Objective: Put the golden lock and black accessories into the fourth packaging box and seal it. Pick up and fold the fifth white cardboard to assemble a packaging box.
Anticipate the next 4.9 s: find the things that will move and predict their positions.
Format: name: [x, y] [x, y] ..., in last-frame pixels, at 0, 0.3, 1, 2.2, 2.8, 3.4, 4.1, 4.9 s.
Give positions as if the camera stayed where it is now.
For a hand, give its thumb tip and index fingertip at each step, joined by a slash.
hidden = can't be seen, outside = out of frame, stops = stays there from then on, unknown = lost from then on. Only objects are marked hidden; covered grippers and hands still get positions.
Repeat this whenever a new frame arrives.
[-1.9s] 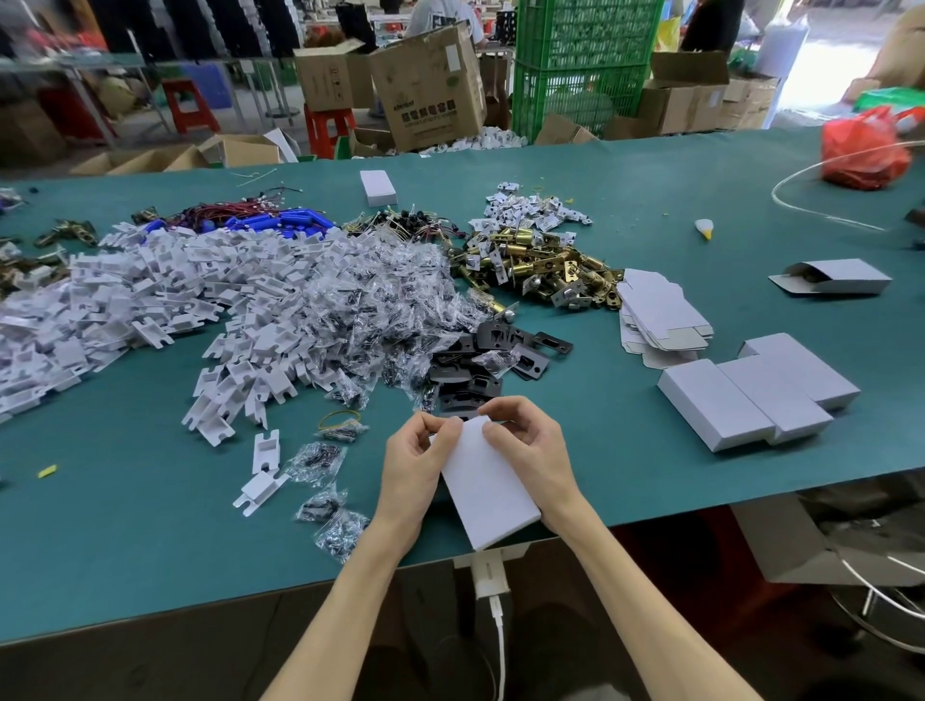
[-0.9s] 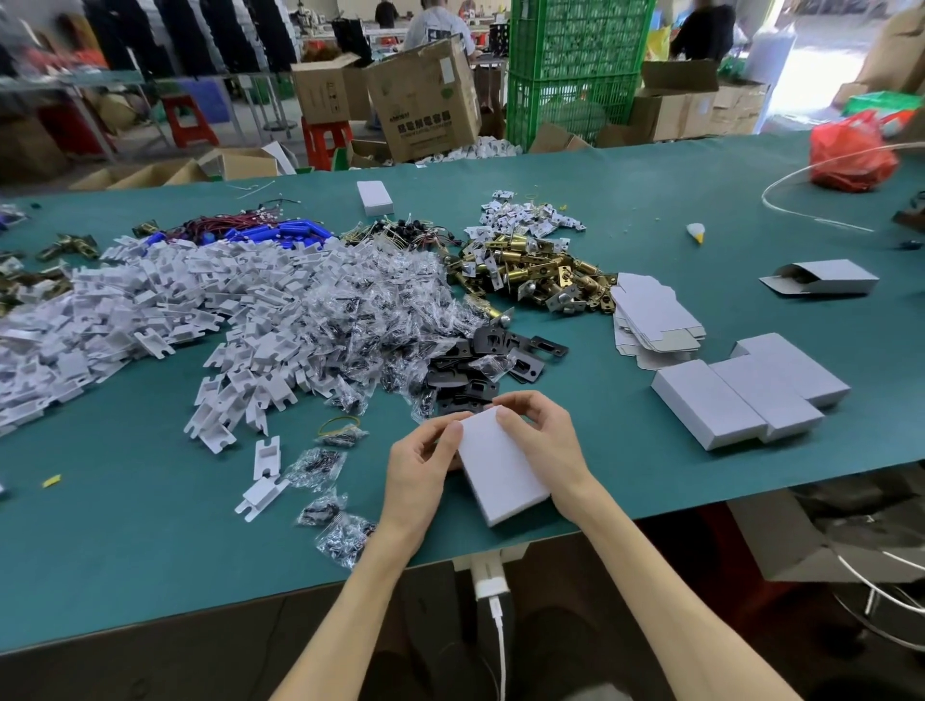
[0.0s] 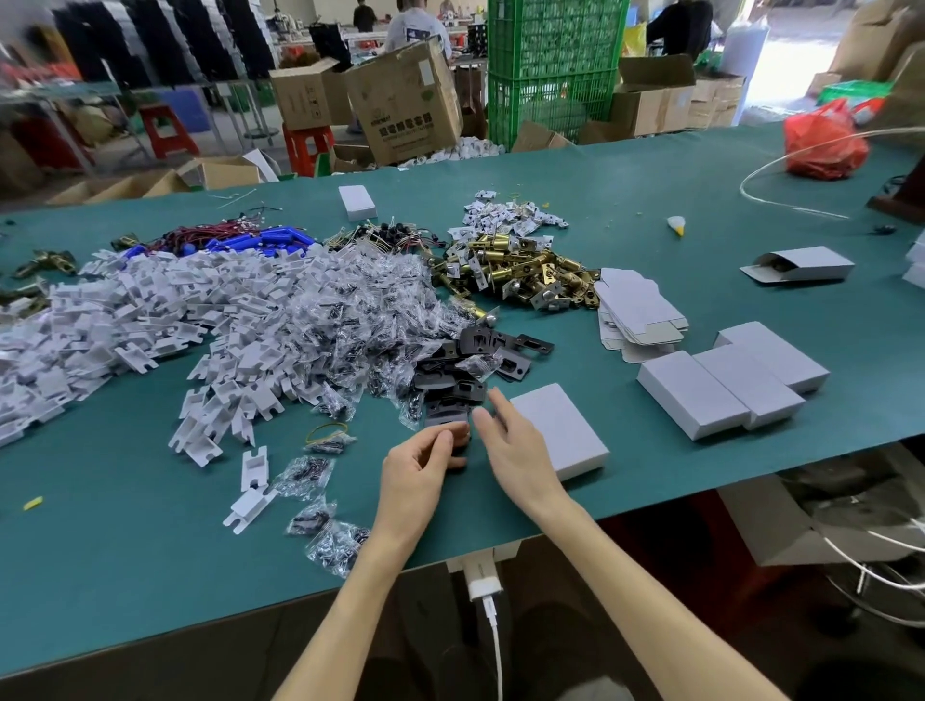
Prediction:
white packaging box: [558, 431] [634, 410] [700, 393] stops
white folding cardboard box: [639, 302] [639, 302] [639, 302] [637, 288] [438, 398] [423, 420] [465, 421] [455, 416]
left hand: [446, 435]/[463, 424] [446, 435]/[463, 425] [446, 434]/[465, 427] [447, 435]/[465, 429] [416, 414]/[438, 410] [402, 406]/[427, 410] [434, 430]/[427, 425] [429, 414]/[451, 419]
right hand: [479, 409]/[491, 387] [556, 382]/[567, 367] [614, 357]/[614, 339] [680, 296]/[665, 282] [513, 420]/[497, 407] [492, 433]/[474, 421] [508, 444]/[508, 407] [482, 444]/[484, 396]

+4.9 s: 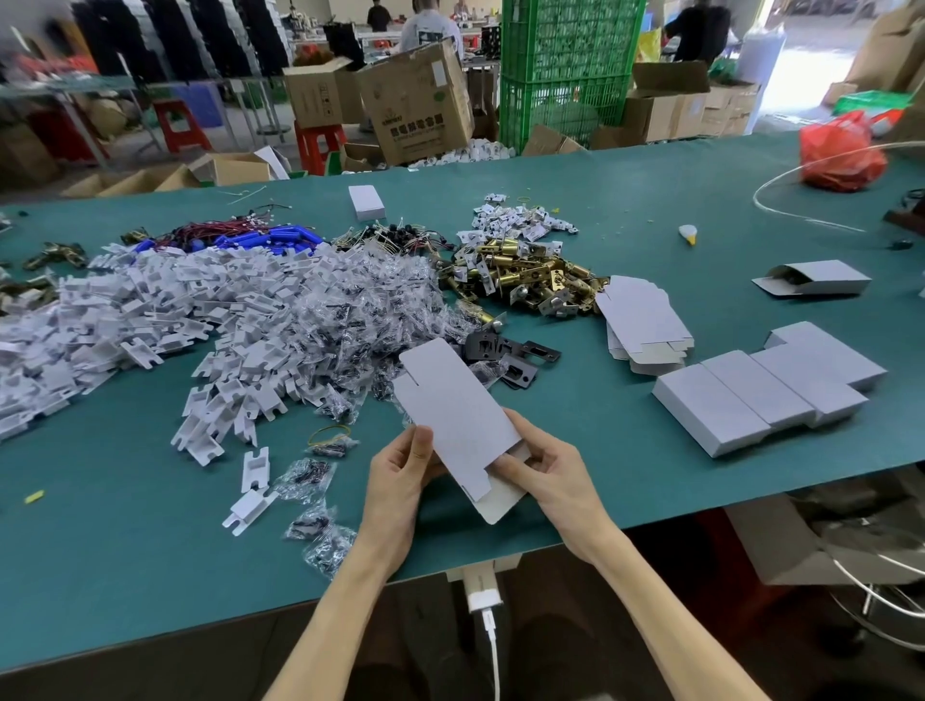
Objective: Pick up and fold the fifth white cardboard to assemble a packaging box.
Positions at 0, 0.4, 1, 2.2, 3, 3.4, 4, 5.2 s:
white folding cardboard box: [460, 423] [451, 443] [449, 473] [477, 439] [477, 469] [474, 486] [476, 501] [475, 514]
left hand: [433, 422]/[455, 426] [438, 425]/[454, 426] [459, 436]/[431, 427] [455, 442]/[456, 446] [458, 429]/[454, 397] [454, 434]/[451, 399] [458, 441]/[463, 430] [462, 445]/[472, 438]
right hand: [486, 453]/[489, 404] [483, 464]/[472, 429] [504, 450]/[475, 433] [508, 442]/[501, 437] [496, 445]/[524, 394] [493, 444]/[512, 393] [498, 456]/[485, 425] [500, 445]/[486, 440]

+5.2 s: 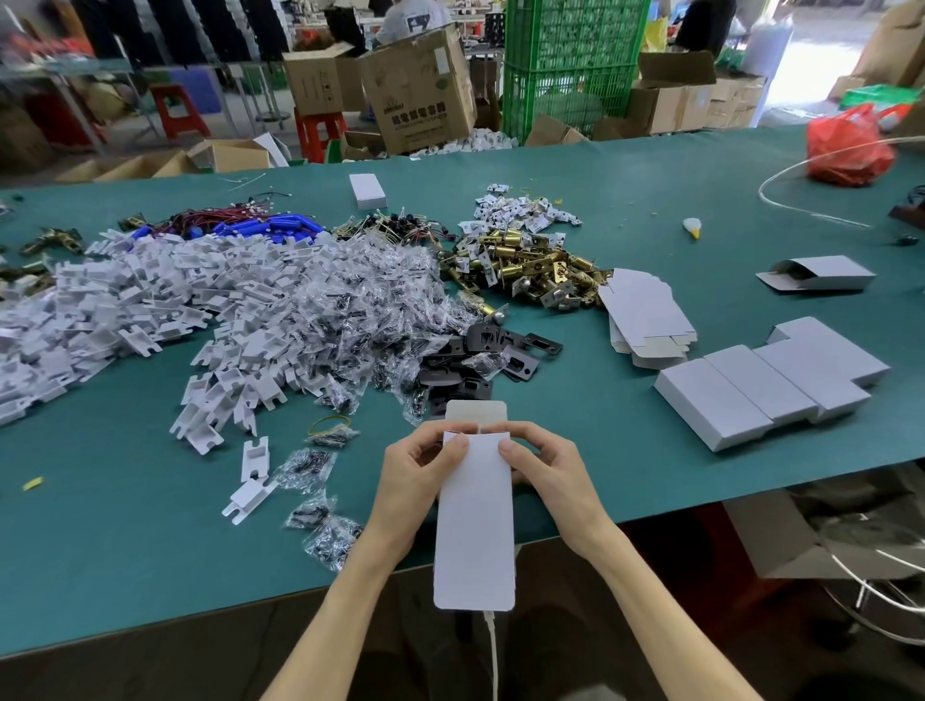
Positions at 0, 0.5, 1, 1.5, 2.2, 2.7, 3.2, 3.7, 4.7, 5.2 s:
white folding cardboard box: [476, 506] [478, 507] [503, 523] [505, 531] [529, 539] [529, 536] [527, 535] [527, 537] [529, 534] [523, 530]
left hand: [464, 437]/[473, 430] [464, 434]/[445, 391] [458, 427]/[470, 449] [474, 439]/[469, 452] [482, 445]/[472, 470] [482, 447]/[468, 470] [480, 447]/[470, 470] [482, 447]/[473, 470] [477, 447]/[478, 461] [470, 436]/[483, 447]
right hand: [502, 438]/[487, 432] [500, 439]/[496, 410] [498, 448]/[492, 426] [494, 451]/[491, 433] [498, 455]/[492, 433] [499, 453]/[495, 441] [500, 450]/[499, 447] stops

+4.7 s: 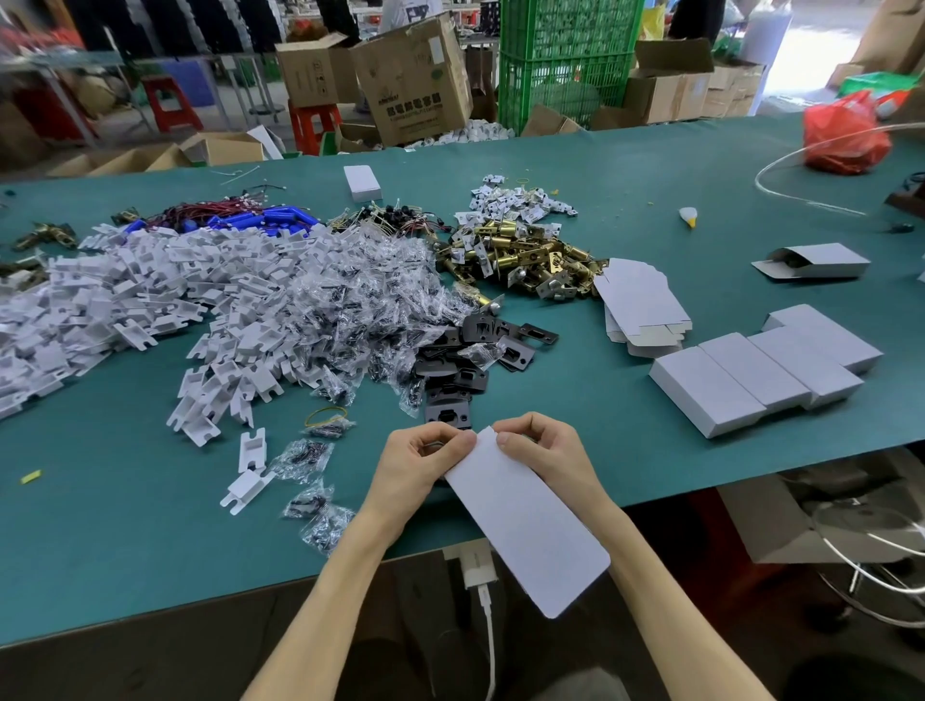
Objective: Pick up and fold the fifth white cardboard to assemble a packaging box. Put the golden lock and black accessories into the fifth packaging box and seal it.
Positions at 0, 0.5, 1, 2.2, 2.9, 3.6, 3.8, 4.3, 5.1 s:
white folding cardboard box: [525, 520] [519, 517] [518, 512] [465, 401] [450, 407] [454, 404] [453, 402] [453, 403] [456, 413]
golden lock latch: hidden hidden hidden hidden hidden [509, 271] [508, 275] [456, 278] [453, 376]
left hand: [473, 435]/[474, 449] [465, 425]/[479, 436] [472, 433]/[484, 432] [474, 434]/[467, 412] [461, 427]/[445, 397] [464, 421]/[450, 392] [464, 421]/[450, 397] [464, 423]/[451, 400] [467, 434]/[455, 404]
right hand: [499, 440]/[496, 437] [499, 435]/[500, 433] [502, 429]/[499, 429] [495, 421]/[493, 414] [528, 303]/[537, 287] [528, 282]/[533, 270] [519, 279]/[520, 274] [477, 251]/[474, 234] [446, 366]/[449, 359]

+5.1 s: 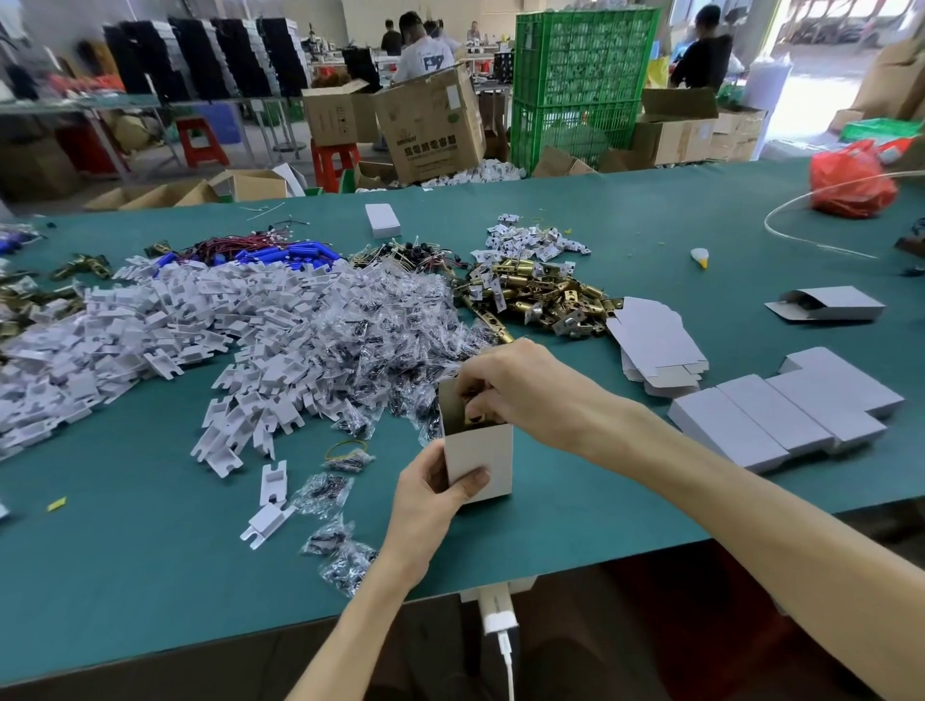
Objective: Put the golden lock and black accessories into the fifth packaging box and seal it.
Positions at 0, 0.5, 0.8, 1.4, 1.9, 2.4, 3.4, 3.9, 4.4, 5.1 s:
white folding cardboard box: [477, 451] [478, 459] [478, 461] [492, 457] [481, 454] [488, 459] [483, 421] [480, 432] [477, 444] [476, 440]
white plastic insert: [273, 483] [273, 483] [273, 483] [273, 483] [273, 483] [273, 483] [273, 483] [311, 437] [360, 376] [476, 367]
left hand: [487, 472]/[476, 441] [489, 474]/[479, 450] [487, 471]/[476, 447] [495, 486]/[483, 456] [484, 483]/[469, 457] [489, 487]/[479, 451] [474, 478]/[466, 477] unknown
right hand: [470, 405]/[473, 398] [480, 425]/[467, 437] [462, 410]/[458, 421] [447, 352]/[441, 345] [437, 400]/[423, 391] [434, 397]/[432, 391] [284, 396]/[297, 390] [257, 488]/[278, 463] [376, 357]/[356, 361] [483, 371]/[466, 362]

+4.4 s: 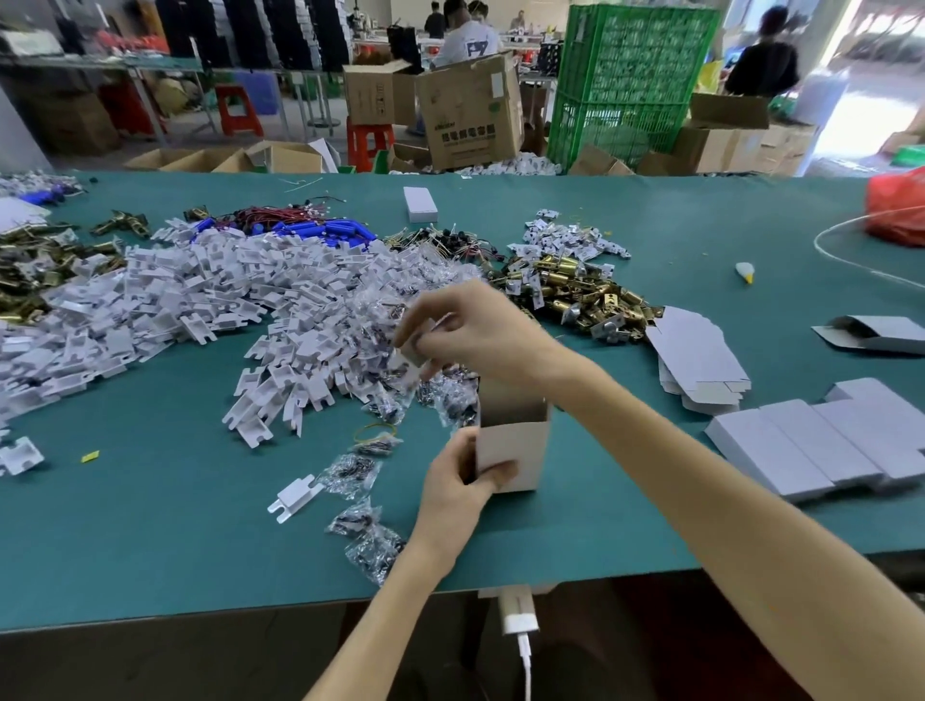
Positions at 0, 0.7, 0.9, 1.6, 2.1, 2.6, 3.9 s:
white plastic insert: [409, 361] [523, 363] [524, 370] [511, 383] [520, 387] hidden hidden
right hand: [426, 344]/[405, 345] [529, 368]/[512, 357] [540, 374]/[525, 366] [522, 374]/[528, 374] [531, 388]/[537, 379] [542, 342]/[546, 345] [534, 369]/[533, 357]

